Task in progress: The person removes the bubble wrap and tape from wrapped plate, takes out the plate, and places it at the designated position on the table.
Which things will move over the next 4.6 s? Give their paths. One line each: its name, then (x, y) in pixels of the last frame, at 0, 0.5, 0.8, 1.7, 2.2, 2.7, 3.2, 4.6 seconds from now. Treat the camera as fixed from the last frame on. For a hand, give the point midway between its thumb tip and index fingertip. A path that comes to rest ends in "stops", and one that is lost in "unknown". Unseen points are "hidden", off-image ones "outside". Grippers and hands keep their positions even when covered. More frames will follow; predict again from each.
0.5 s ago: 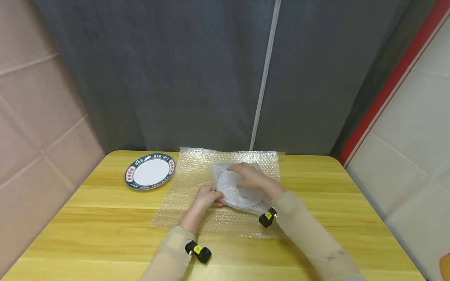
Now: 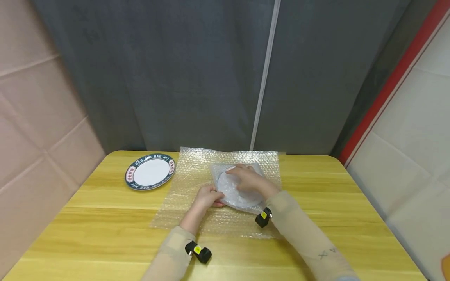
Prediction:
right hand: (232, 181) (233, 183) (233, 185) (234, 187) (235, 188) (235, 189) (227, 189) (232, 179)

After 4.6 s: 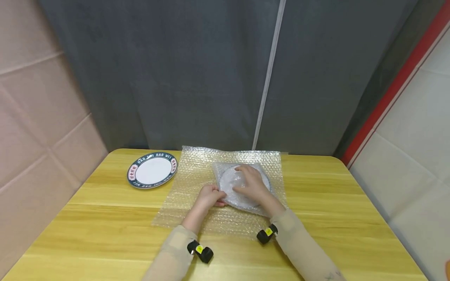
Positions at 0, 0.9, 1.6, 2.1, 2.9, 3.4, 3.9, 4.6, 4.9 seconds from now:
right hand: (234, 179) (245, 190) (252, 197) (259, 189) (273, 180) (280, 181) (288, 181) (278, 180) (277, 178)

